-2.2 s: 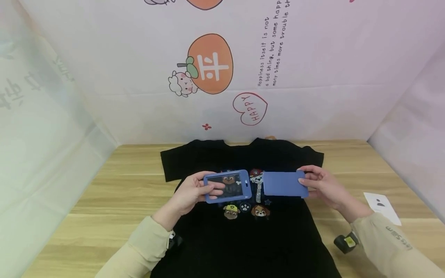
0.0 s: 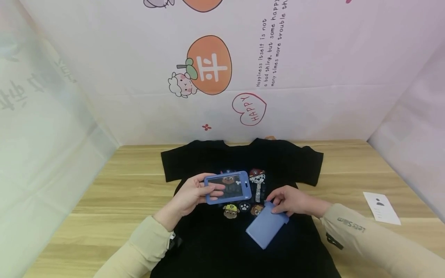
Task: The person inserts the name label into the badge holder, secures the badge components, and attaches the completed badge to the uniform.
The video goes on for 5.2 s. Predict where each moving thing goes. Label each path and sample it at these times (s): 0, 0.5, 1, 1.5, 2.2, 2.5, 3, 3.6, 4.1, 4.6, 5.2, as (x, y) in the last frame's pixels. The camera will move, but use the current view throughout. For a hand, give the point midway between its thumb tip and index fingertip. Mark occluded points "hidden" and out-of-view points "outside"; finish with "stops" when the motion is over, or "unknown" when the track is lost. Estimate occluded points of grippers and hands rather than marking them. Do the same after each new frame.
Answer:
right hand: (273, 207) (274, 207) (281, 203) (290, 197) (322, 190) (345, 189) (376, 189) (389, 193) (387, 198) (384, 199) (380, 199)

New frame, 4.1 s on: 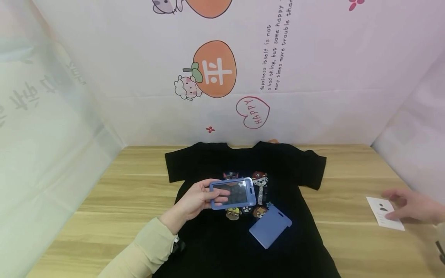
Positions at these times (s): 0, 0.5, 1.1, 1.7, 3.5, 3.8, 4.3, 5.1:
white printed ID name card: (385, 213) (384, 213) (382, 212) (378, 213) hidden (338, 198) (318, 196) (292, 198)
right hand: (390, 203) (387, 205) (383, 204) (379, 207) unknown

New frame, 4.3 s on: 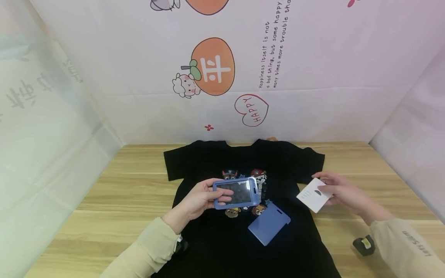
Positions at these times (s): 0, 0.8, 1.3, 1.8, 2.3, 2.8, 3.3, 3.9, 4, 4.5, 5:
white printed ID name card: (315, 195) (289, 196) (282, 193) (274, 196) (268, 185) (261, 185) (253, 187) (247, 188) (246, 189) (242, 191) (240, 192)
right hand: (318, 182) (299, 183) (296, 193) (289, 191) (280, 177) (274, 179) (266, 181) (259, 182) (258, 183) (254, 185) (254, 187)

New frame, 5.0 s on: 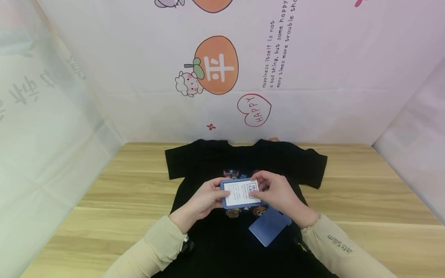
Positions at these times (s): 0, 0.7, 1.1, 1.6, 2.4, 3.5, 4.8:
blue badge holder frame with clear window: (243, 193) (243, 193) (243, 194) (234, 191) (221, 189) (214, 191) (217, 193)
white printed ID name card: (242, 192) (241, 193) (241, 194) (231, 190) (219, 189) (212, 191) (214, 192)
left hand: (237, 185) (236, 185) (236, 186) (227, 183) (214, 184) (206, 185) (209, 186)
right hand: (255, 187) (258, 184) (257, 186) (270, 185) (279, 202) (275, 216) (277, 219)

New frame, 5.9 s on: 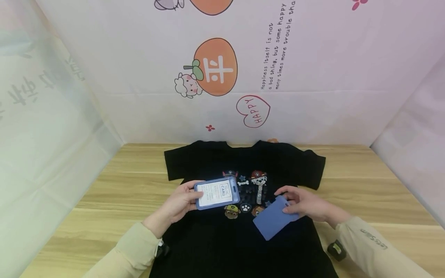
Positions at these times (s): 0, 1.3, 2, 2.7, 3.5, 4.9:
blue badge holder frame with clear window: (217, 193) (231, 192) (237, 194) stops
solid blue badge back cover: (277, 218) (284, 187) (276, 184) (276, 186) stops
white printed ID name card: (215, 193) (229, 192) (235, 193) stops
left hand: (210, 187) (223, 186) (229, 187) stops
right hand: (283, 202) (298, 178) (292, 174) (292, 176) (291, 177) (288, 179)

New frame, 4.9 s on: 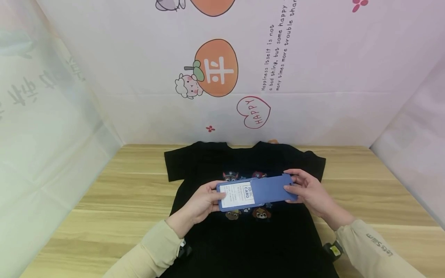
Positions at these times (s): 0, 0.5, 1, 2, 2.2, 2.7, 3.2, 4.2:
solid blue badge back cover: (274, 189) (274, 191) (273, 192) (264, 194) (262, 194) (258, 193) (260, 195) (256, 195)
right hand: (288, 180) (289, 182) (286, 183) (280, 185) (278, 185) (275, 184) (278, 184) (273, 185)

